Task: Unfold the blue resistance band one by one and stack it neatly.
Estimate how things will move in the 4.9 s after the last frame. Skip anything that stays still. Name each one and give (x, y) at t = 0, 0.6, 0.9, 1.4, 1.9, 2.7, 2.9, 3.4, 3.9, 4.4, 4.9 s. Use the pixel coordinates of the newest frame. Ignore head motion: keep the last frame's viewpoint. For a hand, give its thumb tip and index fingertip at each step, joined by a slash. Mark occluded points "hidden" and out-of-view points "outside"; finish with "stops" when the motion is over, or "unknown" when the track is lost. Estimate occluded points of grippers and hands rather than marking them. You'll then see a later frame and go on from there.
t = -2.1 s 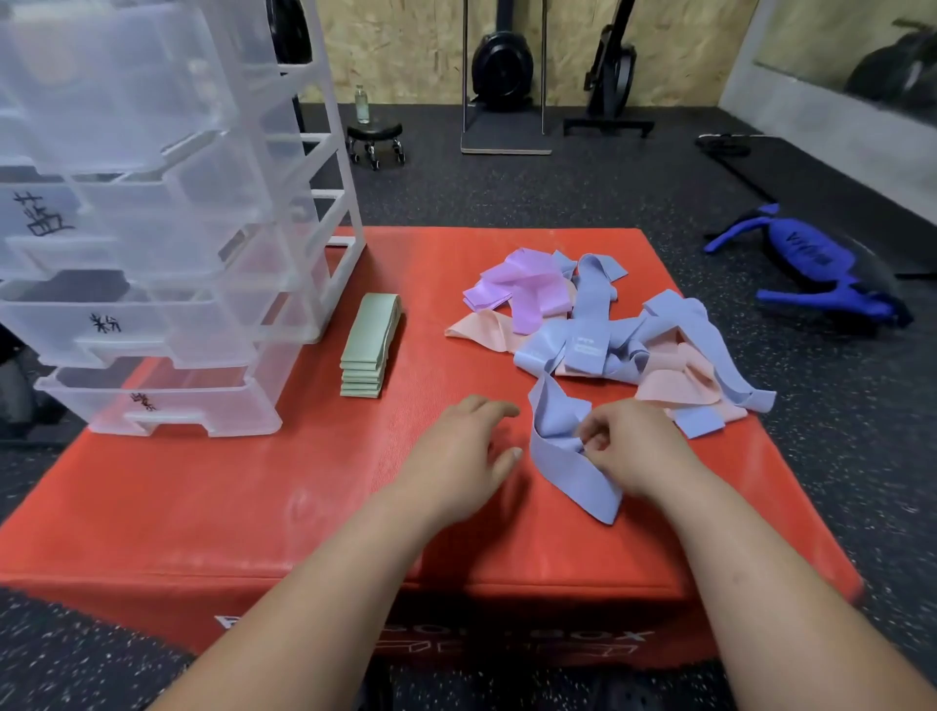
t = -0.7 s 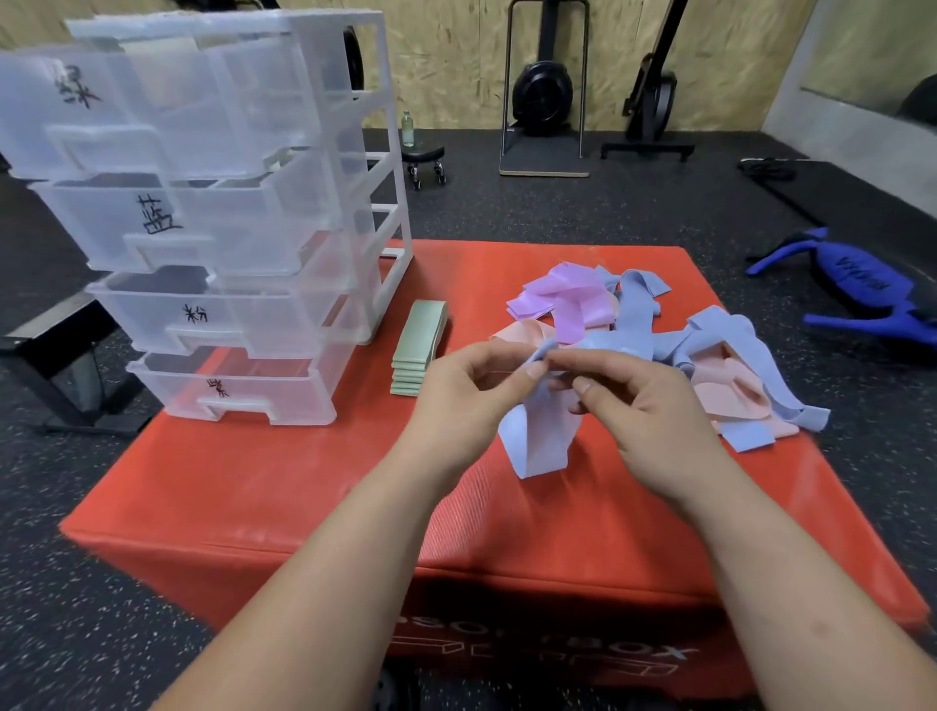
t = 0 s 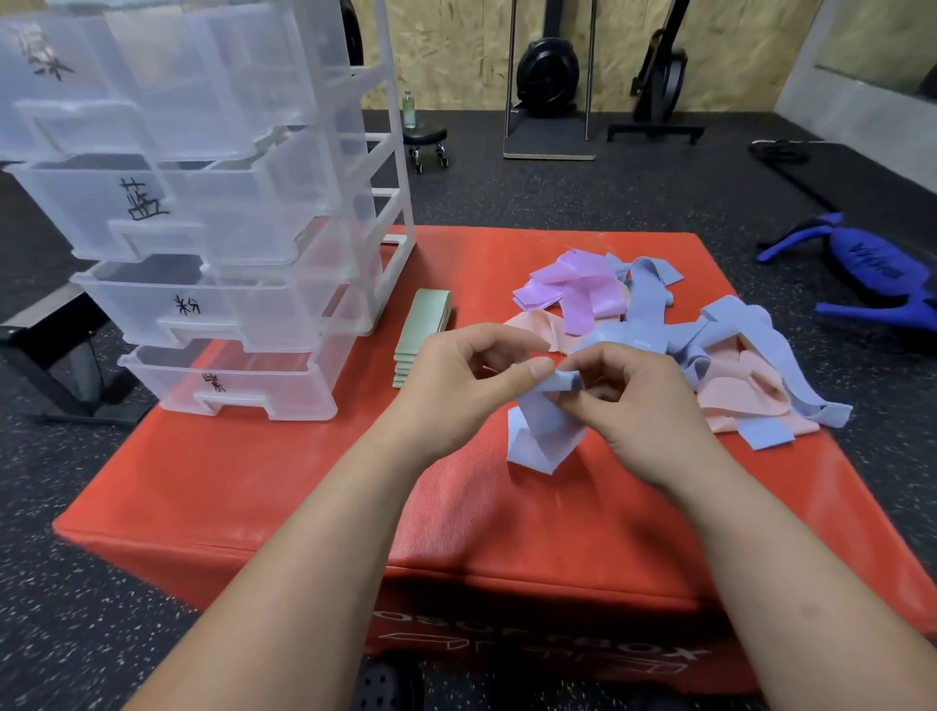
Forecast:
blue resistance band: (545, 422) (534, 395) (580, 427) (562, 452) (566, 463) stops
blue resistance band: (604, 351) (604, 351) (604, 351) (604, 351) (604, 351) (603, 340) (576, 344) (545, 377) (552, 390) (562, 352) (573, 447)
pink resistance band: hidden hidden hidden hidden hidden hidden hidden hidden (585, 382) (591, 405) (591, 405)
left hand: (539, 363)/(539, 352) (420, 299)/(423, 310) (454, 367)/(458, 367) (443, 420)/(440, 430) (443, 442)/(439, 439) (516, 391)/(514, 386) (532, 372)/(532, 372) (515, 375)/(527, 365) (515, 351)/(528, 342) (448, 330)/(454, 318) (447, 422)/(459, 404)
right hand: (551, 391)/(556, 382) (585, 445)/(594, 435) (650, 450)/(658, 433) (696, 468)/(683, 440) (702, 485)/(690, 453) (597, 366)/(591, 363) (588, 354)/(583, 344) (561, 385)/(568, 359) (543, 374)/(545, 363) (633, 374)/(638, 366) (680, 453)/(681, 434)

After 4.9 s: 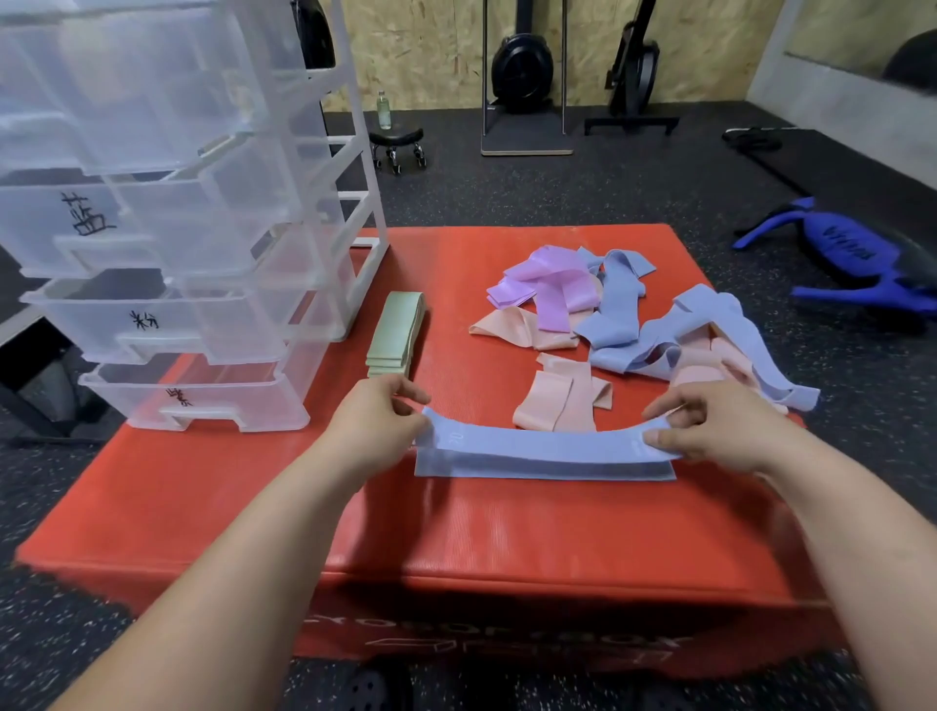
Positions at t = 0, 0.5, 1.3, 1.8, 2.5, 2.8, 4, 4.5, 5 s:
blue resistance band: (545, 444) (546, 460) (544, 462) (537, 481) (544, 485) stops
blue resistance band: (644, 349) (644, 349) (644, 349) (644, 349) (644, 349) (613, 351) (555, 329) (543, 353) (537, 367)
left hand: (418, 426)/(429, 407) (425, 440)/(429, 430) (408, 453)/(413, 447) (425, 482)/(438, 450) (476, 452)/(469, 415) (513, 409)/(511, 387) (532, 353)/(529, 308) (509, 340)/(505, 323) (503, 340)/(509, 355)
right hand: (652, 444)/(652, 425) (646, 463)/(659, 441) (666, 462)/(663, 439) (655, 505)/(646, 459) (626, 421)/(624, 397) (612, 370)/(610, 348) (575, 312)/(565, 299) (537, 369)/(535, 331) (517, 370)/(516, 361)

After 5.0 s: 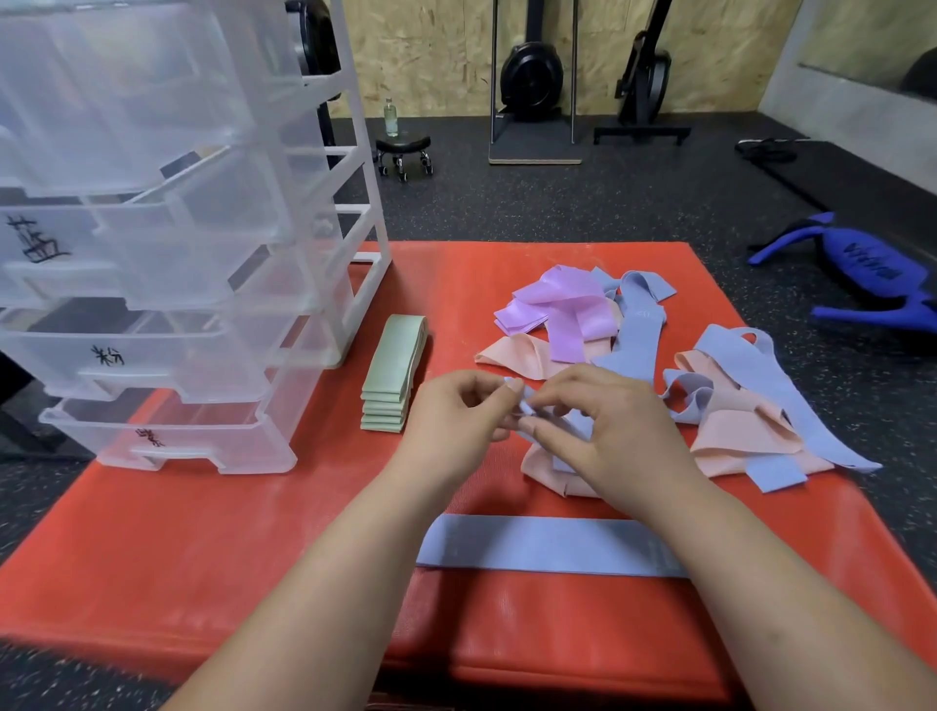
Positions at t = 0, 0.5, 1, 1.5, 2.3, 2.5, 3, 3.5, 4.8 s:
blue resistance band: (553, 422) (541, 388) (532, 421) (521, 437) (547, 445) (555, 484) (555, 546) stops
blue resistance band: (685, 393) (685, 393) (685, 393) (685, 393) (685, 393) (685, 393) (685, 393) (685, 393) (647, 401)
left hand: (513, 382)/(519, 398) (498, 361)/(505, 358) (431, 359)/(443, 356) (410, 362)/(423, 372) (408, 394)/(397, 417) (410, 433)/(393, 450) (418, 498)/(399, 504) (425, 518)/(415, 481) (518, 443)/(517, 415)
right hand: (529, 421)/(528, 408) (538, 419)/(537, 396) (614, 425)/(606, 408) (607, 471)/(609, 425) (689, 463)/(688, 463) (700, 485)/(695, 471) (698, 534)/(692, 509) (689, 566)/(680, 512) (689, 418)/(679, 403)

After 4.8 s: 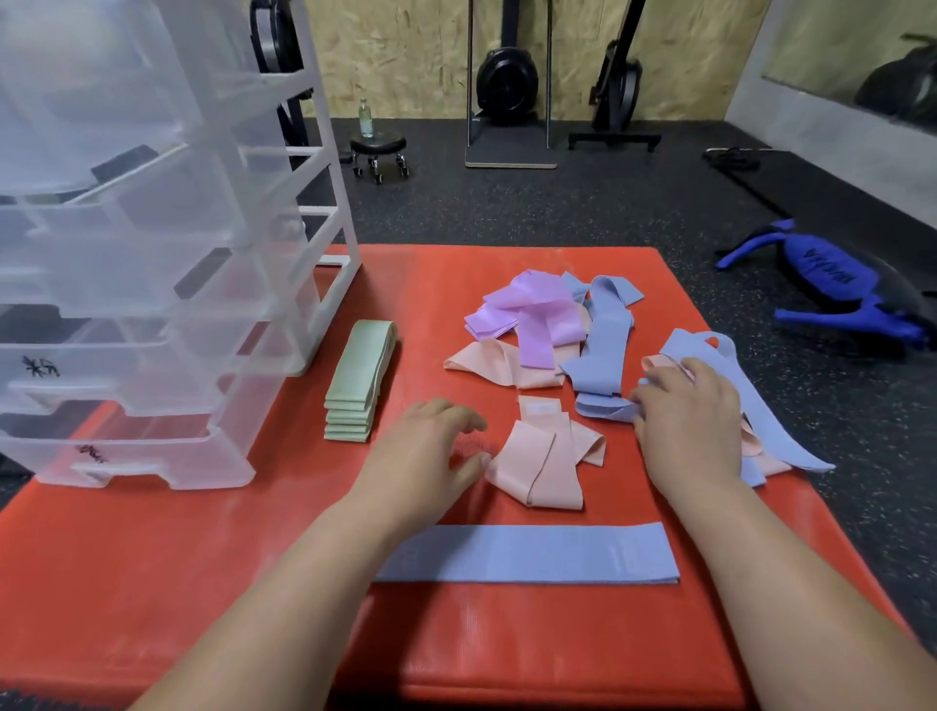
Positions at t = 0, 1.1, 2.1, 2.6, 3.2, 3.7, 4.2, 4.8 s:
blue resistance band: (615, 406) (499, 397) (484, 401) (501, 424) (522, 423) (531, 410) (529, 512) (519, 621)
left hand: (485, 451)/(484, 423) (472, 391)/(485, 389) (467, 409)/(472, 407) (490, 410)/(486, 414) (431, 395)/(432, 399) (402, 391)/(402, 398) (387, 443)/(377, 452) (373, 524)/(370, 518)
right hand: (655, 423)/(646, 408) (522, 425)/(508, 408) (515, 412)/(505, 395) (505, 438)/(497, 405) (584, 467)/(584, 409) (635, 408)/(632, 374) (671, 478)/(659, 447) (653, 553)/(652, 519)

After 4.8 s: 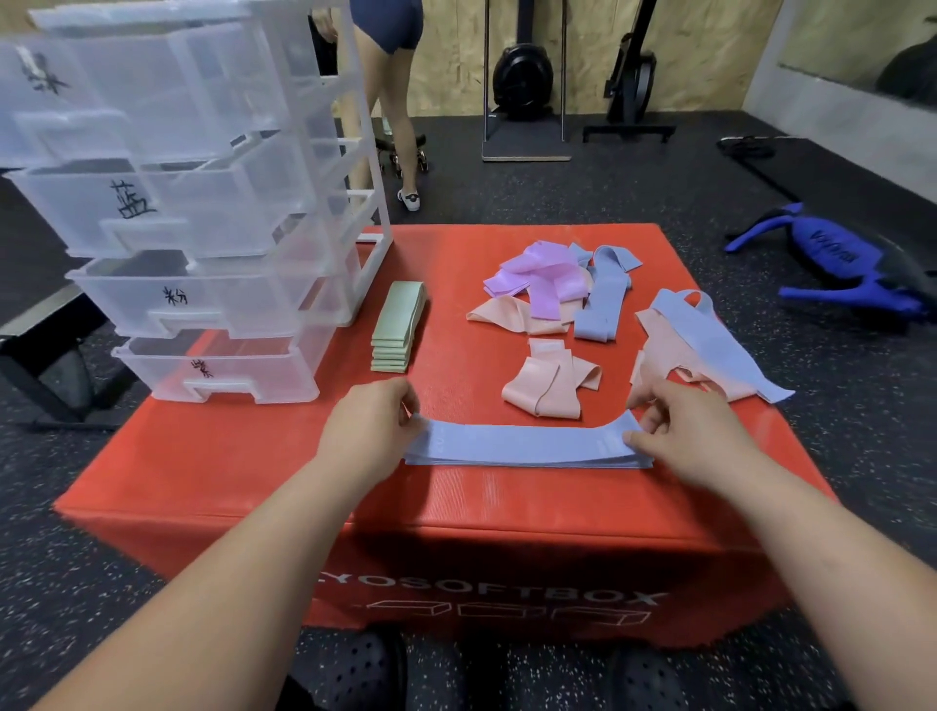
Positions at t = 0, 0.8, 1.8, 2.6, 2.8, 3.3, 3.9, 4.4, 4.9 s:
blue resistance band: (717, 344) (717, 344) (716, 338) (682, 345) (665, 354) (618, 336) (569, 337) (565, 328) (552, 365)
pink resistance band: (669, 359) (669, 359) (669, 359) (681, 319) (632, 341) stops
left hand: (415, 422)/(412, 415) (431, 464)/(442, 409) (623, 419)/(623, 382) (662, 364)/(653, 319) (642, 353)/(638, 354) (602, 318)/(595, 328) (505, 315)/(513, 308) (460, 315)/(460, 315) (438, 330)/(439, 338)
right hand: (633, 443)/(632, 415) (637, 475)/(618, 429) (768, 402)/(757, 371) (697, 349)/(697, 342) (678, 341)/(677, 329) (635, 357)/(635, 343) (627, 373)/(630, 364) (663, 336)/(657, 322) (654, 365)/(648, 342)

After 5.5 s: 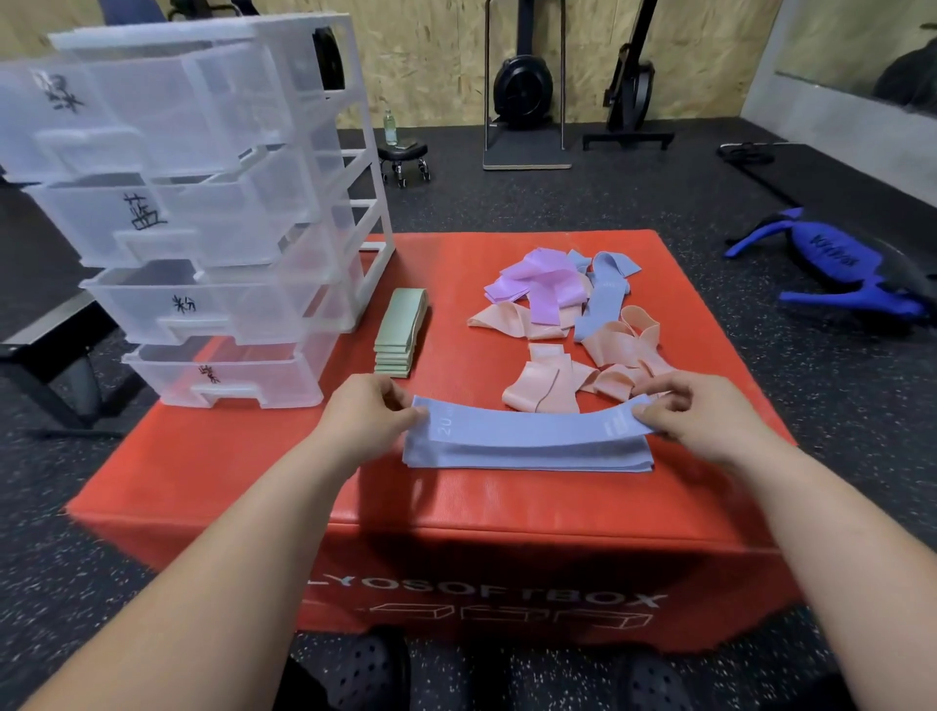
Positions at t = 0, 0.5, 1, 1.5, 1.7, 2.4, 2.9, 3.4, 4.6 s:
blue resistance band: (530, 430) (526, 447) (527, 450) (532, 451) stops
blue resistance band: (605, 299) (605, 299) (605, 299) (605, 299) (605, 299) (605, 299) (600, 296) (589, 280) (563, 346)
left hand: (417, 413)/(403, 418) (421, 433)/(417, 416) (436, 474)/(448, 421) (466, 447)/(464, 398) (499, 407)/(490, 369) (513, 370)/(510, 348) (513, 363)/(512, 346) (516, 346)/(517, 324) (546, 341)/(551, 315)
right hand: (638, 415)/(636, 398) (625, 442)/(622, 417) (624, 479)/(607, 429) (607, 446)/(605, 406) (590, 377)/(590, 353) (595, 341)/(593, 316) (597, 326)/(594, 315) (585, 274)/(578, 256) (556, 344)/(566, 313)

